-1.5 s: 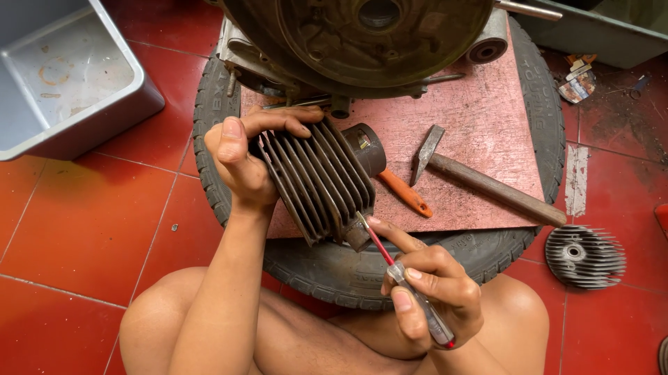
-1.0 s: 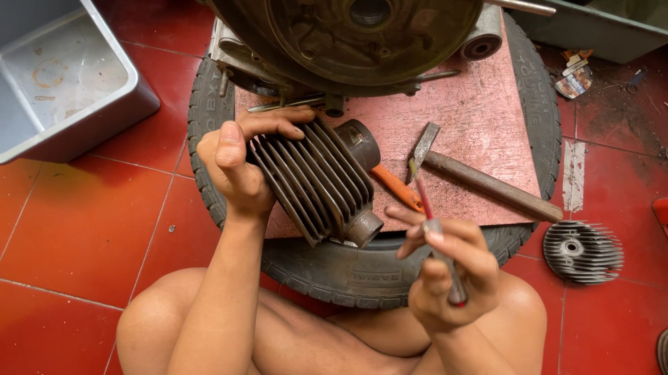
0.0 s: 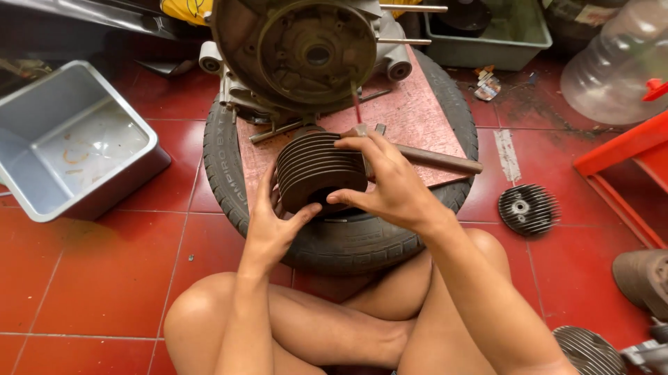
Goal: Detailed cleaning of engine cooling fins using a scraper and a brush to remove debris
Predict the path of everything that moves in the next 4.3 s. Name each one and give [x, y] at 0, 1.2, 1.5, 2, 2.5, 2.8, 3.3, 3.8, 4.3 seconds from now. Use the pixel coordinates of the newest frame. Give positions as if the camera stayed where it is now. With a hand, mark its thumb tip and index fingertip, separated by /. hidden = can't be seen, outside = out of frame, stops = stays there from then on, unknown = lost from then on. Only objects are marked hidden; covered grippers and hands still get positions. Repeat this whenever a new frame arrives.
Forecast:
dark finned engine cylinder: [318, 172] [305, 172] stops
red screwdriver with clear handle: [361, 125] [387, 159] [398, 158] [473, 213] [417, 286] [466, 318] [488, 222] [365, 262] hidden
orange-handled paintbrush: hidden [363, 165] [363, 157] [412, 181] [354, 267] [375, 282] [388, 259] [336, 278] [303, 260]
left hand: [328, 211]/[276, 163] [315, 185]/[263, 134] [289, 190]/[247, 150] [248, 198]/[225, 182] [376, 279]/[394, 281] [383, 299]/[391, 332] [398, 279]/[374, 300] [341, 278]/[381, 272] [311, 254]/[356, 247]
right hand: [330, 199]/[337, 141] [380, 178]/[379, 161] [383, 181]/[384, 172] [451, 211]/[458, 205] [395, 299]/[392, 289] [460, 331]/[482, 285] [476, 234]/[470, 209] [385, 292]/[384, 249] [325, 307]/[322, 270]

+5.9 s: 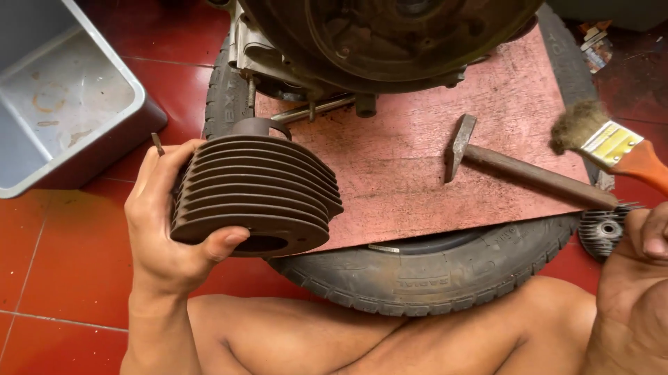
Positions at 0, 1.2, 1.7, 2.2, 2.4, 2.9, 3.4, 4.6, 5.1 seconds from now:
dark finned engine cylinder: [256, 191] [248, 167] [279, 172] [354, 169] [358, 169] [358, 168] [356, 161] [369, 169] [370, 178]
red screwdriver with clear handle: [163, 158] [167, 125] [226, 111] [303, 92] [314, 90] hidden hidden hidden hidden
orange-handled paintbrush: hidden [650, 138] [571, 173] [544, 215] [545, 205] [563, 186] [501, 211] [579, 186] [554, 201]
left hand: [255, 232]/[210, 142] [243, 207]/[202, 122] [310, 202]/[240, 126] [397, 163]/[328, 100] [377, 146]/[339, 101] [344, 147]/[337, 95] [339, 141]/[335, 87] stops

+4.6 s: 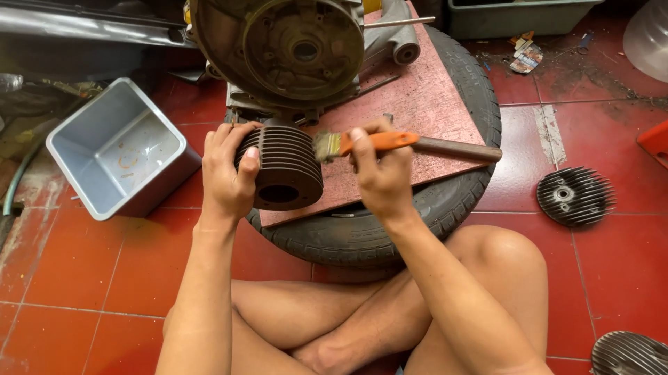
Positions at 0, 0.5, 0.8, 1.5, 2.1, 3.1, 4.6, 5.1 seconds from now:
dark finned engine cylinder: [282, 165] [278, 168] [279, 165] [274, 164] [274, 164] [266, 179] [278, 190] [271, 172]
red screwdriver with clear handle: hidden hidden hidden [288, 215] [374, 144] [369, 165] [340, 164] [344, 170]
orange-handled paintbrush: [363, 144] [349, 154] [353, 147] [360, 159] stops
left hand: [258, 151]/[264, 126] [254, 150]/[262, 126] [257, 151]/[264, 128] [325, 218]/[315, 167] [303, 156]/[236, 124] [281, 207]/[261, 132] [272, 178]/[294, 144] [265, 148]/[271, 132]
right hand: [353, 135]/[344, 147] [340, 145]/[337, 159] [352, 134]/[341, 141] [360, 190]/[360, 144] [371, 158]/[366, 153] [365, 170]/[370, 156] [335, 172]/[335, 160] [334, 169]/[330, 159]

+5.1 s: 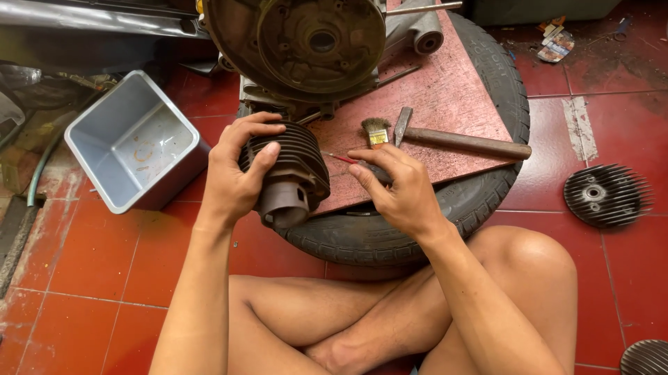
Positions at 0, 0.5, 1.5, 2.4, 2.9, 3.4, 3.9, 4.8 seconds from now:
dark finned engine cylinder: [286, 170] [293, 174] [272, 176] [278, 180] [283, 177] [285, 180] [276, 173] [277, 170]
red screwdriver with clear handle: [361, 167] [365, 180] [343, 201] [342, 210] [332, 221] [338, 213] [366, 172] [341, 183]
left hand: [280, 144]/[285, 128] [294, 148]/[302, 136] [261, 146]/[274, 128] [272, 141]/[286, 134] [271, 141]/[291, 133] [273, 135]/[297, 135] [265, 125]/[284, 122] [266, 117]/[286, 125]
right hand: [352, 166]/[347, 155] [361, 183]/[353, 177] [338, 203]/[330, 198] [336, 208]/[330, 202] [331, 230]/[322, 221] [349, 194]/[349, 186] [378, 163]/[377, 152] [337, 185]/[352, 179]

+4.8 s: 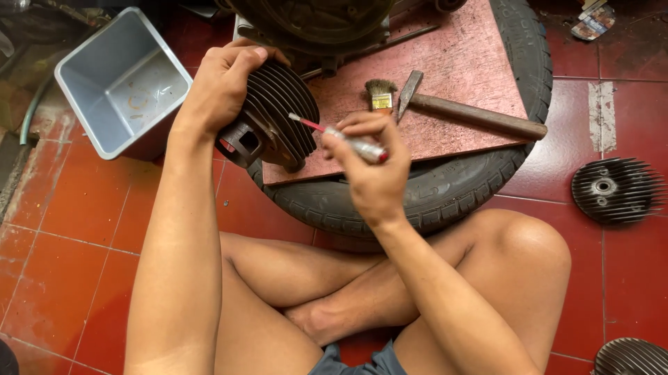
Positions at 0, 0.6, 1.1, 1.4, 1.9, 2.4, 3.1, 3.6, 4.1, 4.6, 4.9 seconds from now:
dark finned engine cylinder: [268, 117] [270, 113] [270, 114] [272, 113] [273, 111] [276, 112] [276, 113] [279, 114] [282, 112] [314, 122] [351, 118]
red screwdriver with clear handle: [338, 136] [338, 149] [341, 152] [341, 143] [333, 161] [335, 173] [338, 165] [341, 151] [385, 130] [407, 106] [415, 106]
left hand: [258, 52]/[282, 66] [261, 50]/[283, 60] [262, 49]/[282, 60] [264, 48]/[283, 60] [266, 47]/[285, 58] [267, 48]/[286, 60] [268, 47]/[288, 60] [270, 46]/[282, 57] [273, 49]/[282, 61] [338, 56]/[320, 58] [383, 81]/[350, 56]
right hand: [333, 138]/[351, 133] [323, 147]/[340, 149] [329, 149]/[347, 151] [330, 146]/[352, 143] [320, 161]/[336, 161] [329, 177]/[336, 173] [324, 171]/[326, 162] [326, 155]/[329, 155] [368, 132]/[369, 127] [390, 110]/[392, 94] [403, 111]/[399, 97]

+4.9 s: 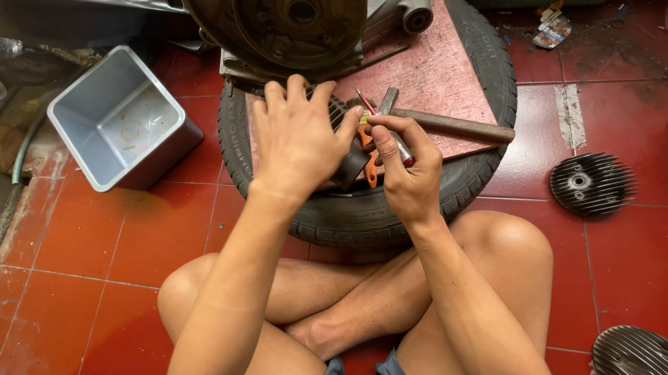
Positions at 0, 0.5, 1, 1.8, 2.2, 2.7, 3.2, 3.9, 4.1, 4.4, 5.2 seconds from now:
dark finned engine cylinder: [329, 141] [340, 121] [294, 135] [296, 144] [295, 145] stops
red screwdriver with clear handle: [385, 128] [386, 124] [343, 118] [385, 140] [363, 201] [343, 212] [346, 212] [351, 206] [356, 204] [353, 204] [350, 209]
wooden-handled hammer: [446, 125] [446, 125] [417, 145] [371, 139] stops
left hand: [356, 107]/[324, 85] [354, 109]/[339, 78] [298, 156]/[267, 127] [304, 169]/[270, 127] [291, 164]/[269, 125] [287, 163]/[267, 124] [287, 164]/[267, 125] [280, 161]/[266, 124] stops
right hand: [374, 133]/[371, 121] [373, 129]/[368, 115] [341, 137]/[334, 121] [373, 149]/[377, 128] [352, 198]/[365, 183] [331, 207]/[341, 199] [333, 208]/[342, 201] [335, 205]/[341, 198] [341, 203]/[352, 195] [337, 205]/[347, 196] [335, 206]/[343, 201]

